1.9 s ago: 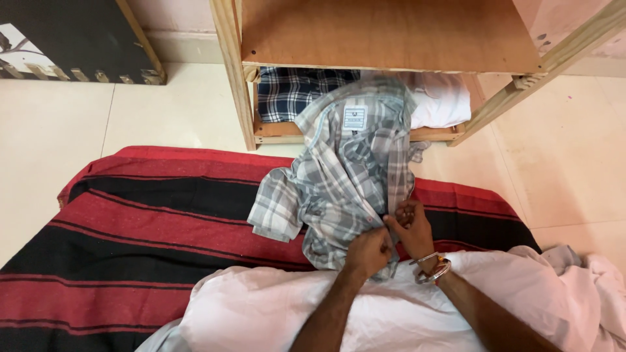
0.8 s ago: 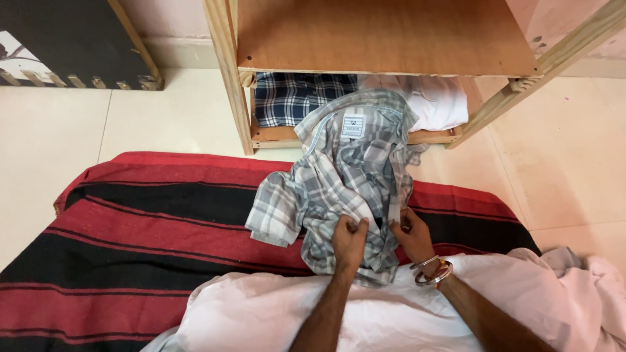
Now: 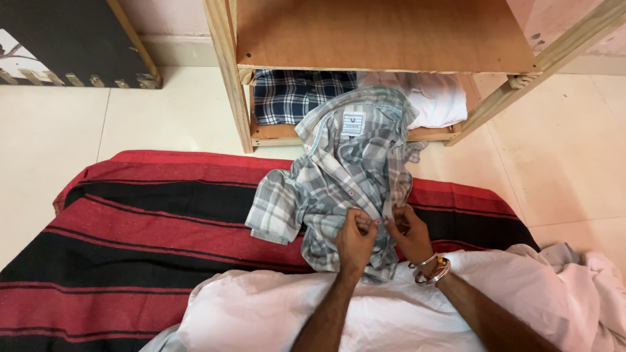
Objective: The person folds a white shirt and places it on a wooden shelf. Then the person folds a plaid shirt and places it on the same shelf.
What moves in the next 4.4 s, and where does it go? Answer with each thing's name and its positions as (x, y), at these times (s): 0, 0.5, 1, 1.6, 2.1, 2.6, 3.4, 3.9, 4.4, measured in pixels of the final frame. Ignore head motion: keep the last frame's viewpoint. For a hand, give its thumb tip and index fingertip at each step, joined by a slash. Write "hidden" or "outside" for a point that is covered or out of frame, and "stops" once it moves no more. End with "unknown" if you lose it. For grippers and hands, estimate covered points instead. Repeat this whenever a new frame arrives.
left hand: (375, 224)/(365, 220) (378, 222)/(363, 220) (381, 225)/(365, 217) (374, 225)/(364, 217) (376, 227)/(365, 218) (385, 246)/(379, 237) (369, 214)/(367, 216) (369, 210)/(365, 209) (386, 223)/(380, 222)
right hand: (387, 223)/(392, 217) (382, 229)/(385, 218) (378, 238)/(380, 218) (379, 229)/(381, 220) (383, 226)/(383, 221) (387, 221)/(397, 207) (384, 222)/(390, 211) (402, 210)/(400, 212) (392, 219)/(392, 214)

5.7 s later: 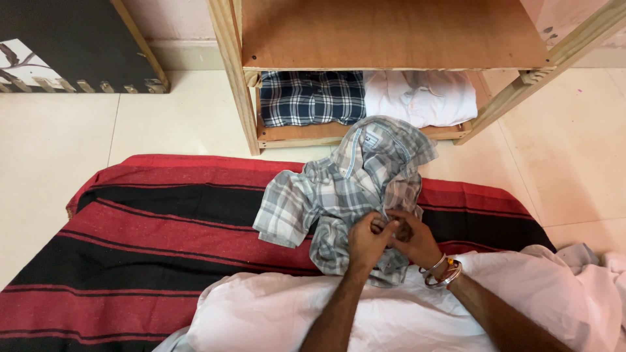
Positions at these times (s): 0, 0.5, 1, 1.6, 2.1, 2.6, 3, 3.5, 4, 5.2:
grey plaid shirt: (358, 198) (358, 198) (357, 198) (357, 198) (357, 198) (357, 200) (366, 199) (375, 217) (343, 205) (370, 146)
left hand: (392, 223)/(384, 224) (385, 225)/(378, 217) (389, 228)/(383, 227) (388, 227)/(381, 220) (395, 231)/(393, 226) (407, 250)/(400, 243) (371, 206)/(348, 200) (344, 223)/(339, 234) (398, 218)/(374, 181) (220, 167)/(212, 119)
right hand: (386, 241)/(387, 213) (390, 230)/(391, 220) (393, 228)/(394, 220) (394, 229)/(394, 222) (403, 225)/(397, 215) (419, 178)/(417, 180) (429, 190)/(417, 187) (474, 211)/(456, 200) (432, 209)/(409, 194) (517, 178)/(524, 167)

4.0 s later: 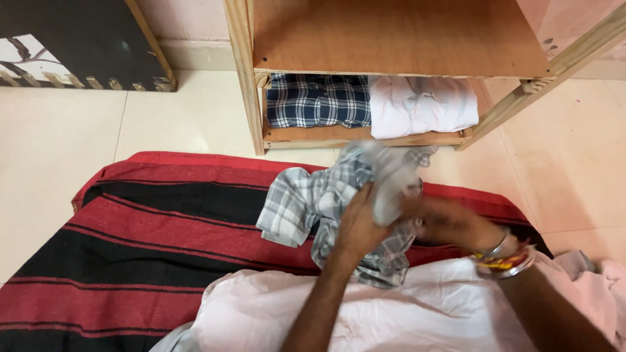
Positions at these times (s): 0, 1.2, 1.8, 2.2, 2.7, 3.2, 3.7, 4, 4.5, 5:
grey plaid shirt: (347, 203) (376, 147) (352, 204) (355, 205) (349, 208) (344, 200) (368, 132) (354, 190) (348, 214) (349, 211)
left hand: (401, 218)/(378, 181) (234, 162)/(227, 115) (304, 213)/(303, 201) (343, 230)/(346, 187) (297, 193)/(294, 175) (289, 186)/(293, 174) (255, 147)/(256, 128) (276, 227)/(284, 217) (293, 246)/(305, 221) (334, 261)/(333, 230)
right hand: (435, 209)/(412, 194) (517, 182)/(524, 172) (445, 247)/(441, 234) (445, 216)/(441, 209) (409, 258)/(401, 241) (447, 214)/(439, 201) (593, 148)/(584, 144) (505, 229)/(494, 228) (474, 255)/(467, 251) (438, 230)/(443, 219)

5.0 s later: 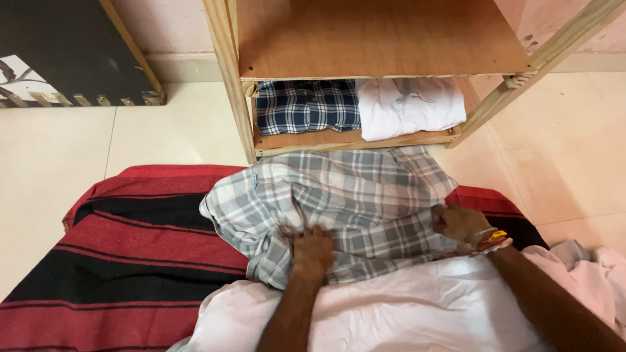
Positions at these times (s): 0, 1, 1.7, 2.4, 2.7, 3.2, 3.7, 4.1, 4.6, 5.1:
grey plaid shirt: (342, 213) (345, 214) (348, 238) (344, 235) (339, 210) (339, 235) (328, 219) (337, 223) (341, 178) (343, 189)
left hand: (330, 264)/(327, 233) (289, 188)/(268, 165) (306, 237)/(304, 232) (300, 189)/(287, 186) (277, 173)/(277, 159) (293, 230)/(288, 230) (242, 163)/(247, 156) (296, 212)/(286, 190) (280, 127)/(252, 109) (331, 221)/(323, 218)
right hand: (432, 227)/(437, 215) (438, 174)/(435, 173) (449, 236)/(440, 236) (435, 205)/(430, 202) (461, 171)/(460, 171) (445, 217)/(441, 216) (434, 240)/(417, 210) (444, 230)/(434, 222) (493, 144)/(496, 121) (459, 217)/(458, 217)

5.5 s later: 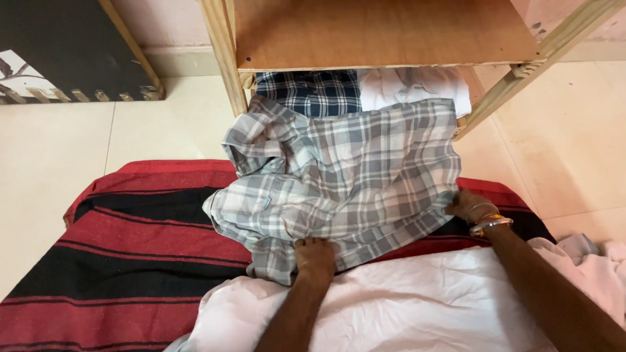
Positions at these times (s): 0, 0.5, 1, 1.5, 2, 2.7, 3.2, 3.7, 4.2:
grey plaid shirt: (342, 186) (349, 175) (342, 183) (341, 170) (338, 169) (343, 201) (338, 202) stops
left hand: (329, 259)/(325, 243) (273, 217)/(268, 201) (287, 226)/(272, 207) (274, 204)/(270, 190) (213, 189)/(189, 169) (141, 240)/(160, 240) (241, 235)/(235, 227) (313, 233)/(323, 210) (283, 246)/(281, 239)
right hand: (445, 214)/(455, 204) (486, 237)/(486, 235) (429, 243)/(424, 236) (493, 163)/(493, 160) (541, 155)/(542, 154) (477, 239)/(468, 237) (481, 234)/(465, 227) (455, 246)/(447, 242) (465, 245)/(456, 242)

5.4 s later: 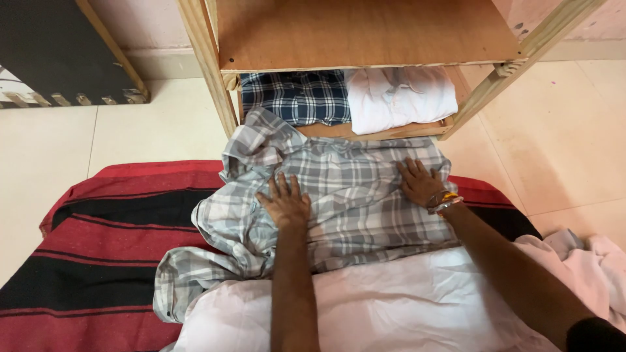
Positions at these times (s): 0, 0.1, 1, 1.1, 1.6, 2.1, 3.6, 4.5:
grey plaid shirt: (328, 203) (328, 203) (328, 203) (326, 208) (323, 198) (335, 156) (329, 205) (331, 202)
left hand: (305, 194)/(292, 175) (303, 190)/(290, 170) (306, 248)/(305, 237) (301, 261)/(301, 241) (288, 209)/(275, 203) (275, 162)/(279, 146) (266, 224)/(243, 217) (249, 190)/(248, 182)
right hand: (401, 183)/(399, 163) (409, 183)/(407, 166) (435, 213)/(431, 201) (449, 229)/(440, 223) (461, 165)/(462, 157) (543, 127)/(544, 126) (452, 192)/(446, 193) (427, 231)/(418, 228)

